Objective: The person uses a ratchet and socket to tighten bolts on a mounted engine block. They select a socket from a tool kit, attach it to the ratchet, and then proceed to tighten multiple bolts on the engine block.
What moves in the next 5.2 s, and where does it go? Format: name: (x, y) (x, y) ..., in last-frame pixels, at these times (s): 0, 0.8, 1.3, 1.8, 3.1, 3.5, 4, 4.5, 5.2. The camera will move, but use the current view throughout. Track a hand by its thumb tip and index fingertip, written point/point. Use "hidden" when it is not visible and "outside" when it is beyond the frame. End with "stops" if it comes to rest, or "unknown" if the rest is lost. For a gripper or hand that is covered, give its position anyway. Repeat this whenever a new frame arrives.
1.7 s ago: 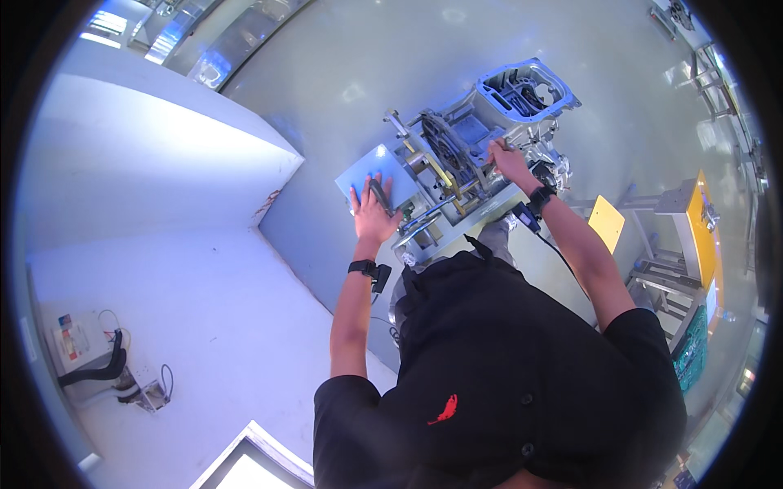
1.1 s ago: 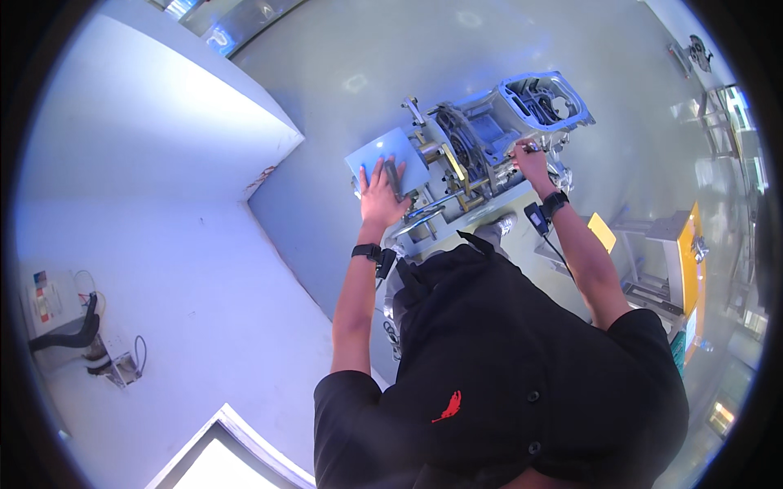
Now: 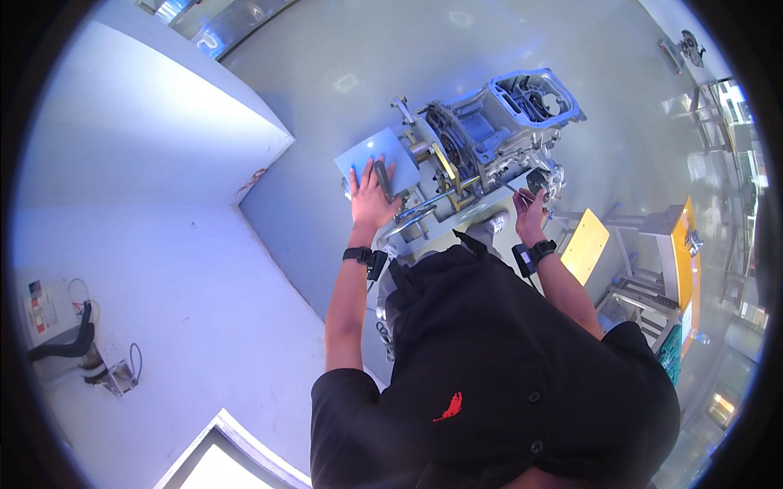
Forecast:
black-handled ratchet with extension bar: (389, 197) (386, 197) (386, 191) (386, 191) (383, 189) (384, 194) (384, 199) (384, 207) (388, 221)
silver combination wrench: (521, 196) (507, 187) (518, 170) (502, 151) (518, 170) (506, 193) (515, 192) (509, 155) (514, 170)
right hand: (543, 188)/(522, 190) (525, 185)/(511, 184) (511, 156)/(502, 165) (494, 143)/(491, 154) (544, 173)/(531, 171) (527, 198)/(518, 195) (523, 183)/(512, 191) (493, 148)/(491, 163) (504, 171)/(499, 173)

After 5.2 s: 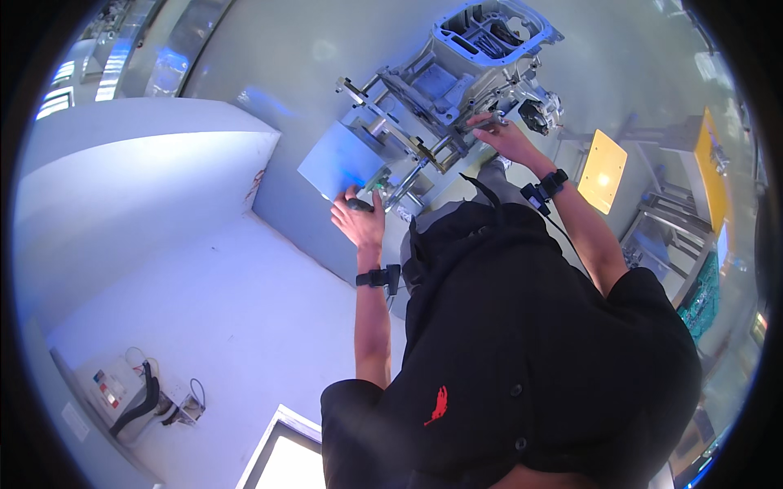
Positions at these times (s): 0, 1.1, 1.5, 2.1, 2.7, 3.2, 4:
silver combination wrench: (489, 121) (475, 88) (470, 99) (522, 125) (512, 143) (516, 140) (507, 143)
left hand: (375, 192)/(356, 185) (377, 193)/(375, 208) (374, 191)/(373, 201) stops
right hand: (477, 126)/(474, 128) (454, 82)/(466, 104) (458, 106)/(463, 112) (507, 117)/(503, 125) (502, 137)/(489, 133) (498, 126)/(477, 129) (493, 129)/(485, 146)

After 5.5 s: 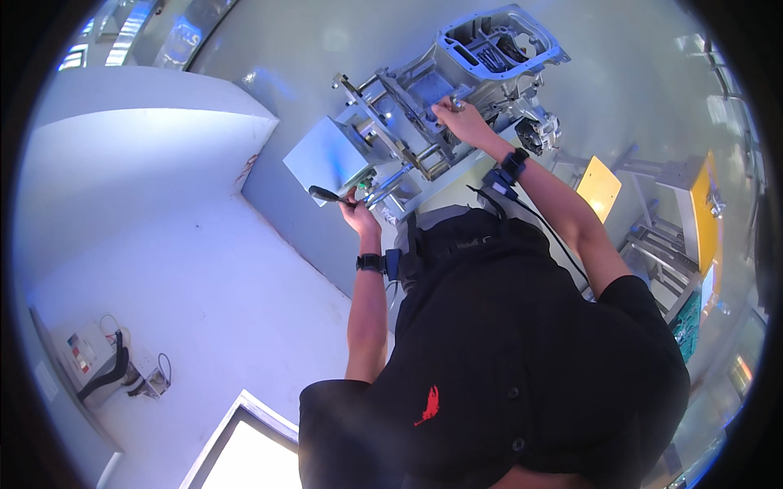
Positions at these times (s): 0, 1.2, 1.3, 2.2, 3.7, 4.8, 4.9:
silver combination wrench: (454, 104) (489, 154) (489, 159) (463, 155) (470, 152) (465, 159) (464, 158)
right hand: (443, 102)/(449, 115) (499, 157)/(503, 155) (497, 165)/(497, 160) (468, 159)/(466, 153) (479, 153)/(479, 166) (470, 158)/(473, 168) (469, 159)/(474, 170)

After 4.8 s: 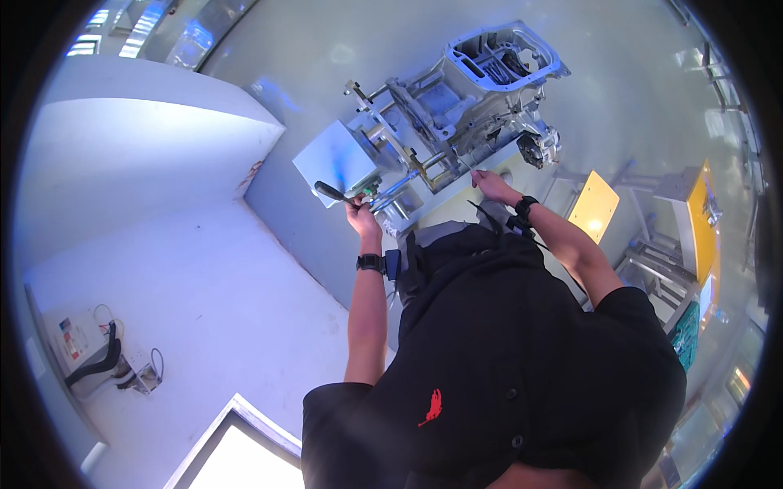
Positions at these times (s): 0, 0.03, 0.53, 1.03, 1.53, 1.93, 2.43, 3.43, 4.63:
black-handled ratchet with extension bar: (351, 202) (351, 202) (353, 201) (353, 198) (344, 207) (321, 239) (420, 230) (575, 306) (656, 331)
silver combination wrench: (469, 170) (468, 169) (477, 170) (494, 160) (531, 216) (529, 223) (504, 184) (598, 305) (620, 363)
chrome socket: (412, 175) (412, 175) (414, 174) (414, 174) (408, 179) (366, 190) (508, 200) (605, 322) (664, 338)
left hand: (370, 202)/(361, 199) (370, 203)/(361, 199) (372, 202)/(364, 191) (372, 201)/(362, 197) (364, 209)/(354, 202) (340, 237)/(328, 236) (451, 242)/(432, 239) (574, 321)/(567, 320) (658, 339)/(654, 337)
right hand: (474, 169)/(476, 180) (473, 169)/(477, 181) (474, 167)/(484, 185) (495, 161)/(496, 177) (533, 215)/(530, 231) (532, 221)/(527, 236) (526, 182)/(516, 191) (619, 323)/(605, 323) (632, 379)/(632, 379)

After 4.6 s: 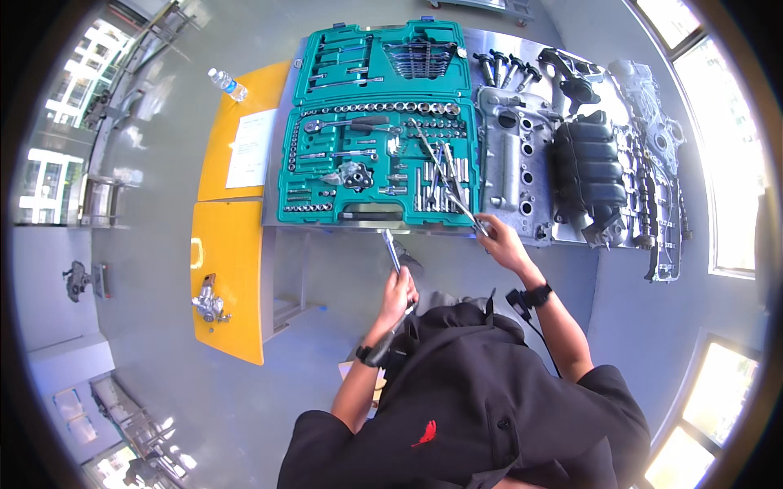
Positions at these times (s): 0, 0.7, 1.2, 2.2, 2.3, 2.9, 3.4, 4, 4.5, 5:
black-handled ratchet with extension bar: (406, 311) (373, 259) (433, 214) (475, 198) (507, 198) (499, 285) (495, 296) (497, 276) (498, 264) (472, 238)
silver combination wrench: (470, 216) (433, 167) stops
chrome socket: (387, 236) (337, 175) (338, 159) (300, 184) (277, 181) (327, 104) stops
chrome socket: (328, 109) (328, 109) (328, 109) (328, 109) (328, 109) (328, 109) (329, 109) (357, 121) (373, 142) (376, 148)
left hand: (404, 266)/(409, 280) (361, 209)/(375, 223) (398, 180)/(409, 176) (276, 183)/(289, 197) (261, 174)/(274, 187) (337, 111)/(337, 105) (337, 114)/(334, 107) (364, 132)/(365, 120) (369, 144)/(380, 136) (376, 163)/(383, 137)
right hand: (486, 239)/(482, 218) (426, 184)/(425, 179) (430, 183)/(425, 208) (473, 202)/(491, 207) (515, 203)/(530, 211) (501, 288)/(507, 306) (498, 297)/(495, 312) (498, 279)/(497, 293) (501, 269)/(510, 283) (474, 247)/(490, 253)

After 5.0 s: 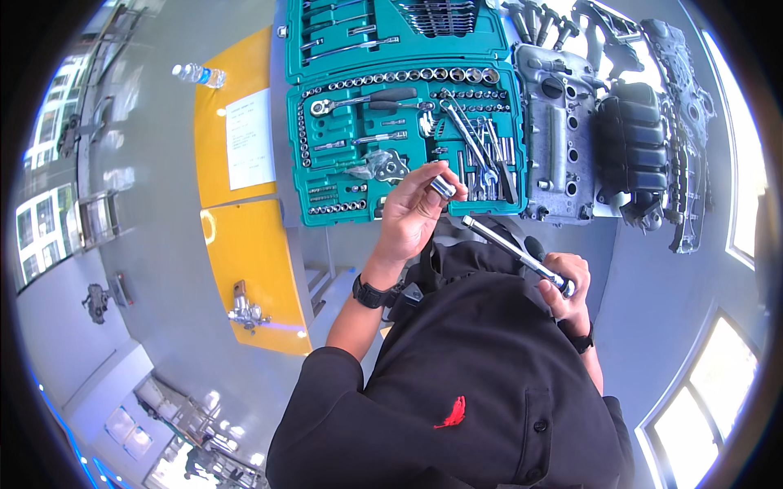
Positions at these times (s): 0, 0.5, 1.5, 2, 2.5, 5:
black-handled ratchet with extension bar: (538, 267) (539, 271) (516, 335) (541, 376) (562, 396) (517, 446)
chrome socket: (443, 187) (430, 233) (465, 400) (504, 431) (546, 435) (525, 454)
left hand: (437, 194)/(443, 160) (433, 239)/(433, 209) (453, 390)/(438, 383) (494, 419)/(484, 418) (533, 429)/(532, 424) outside
right hand: (543, 283)/(553, 279) (544, 283)/(555, 273) (519, 331)/(526, 310) (544, 370)/(548, 354) (566, 388)/(568, 382) (518, 447)/(514, 445)

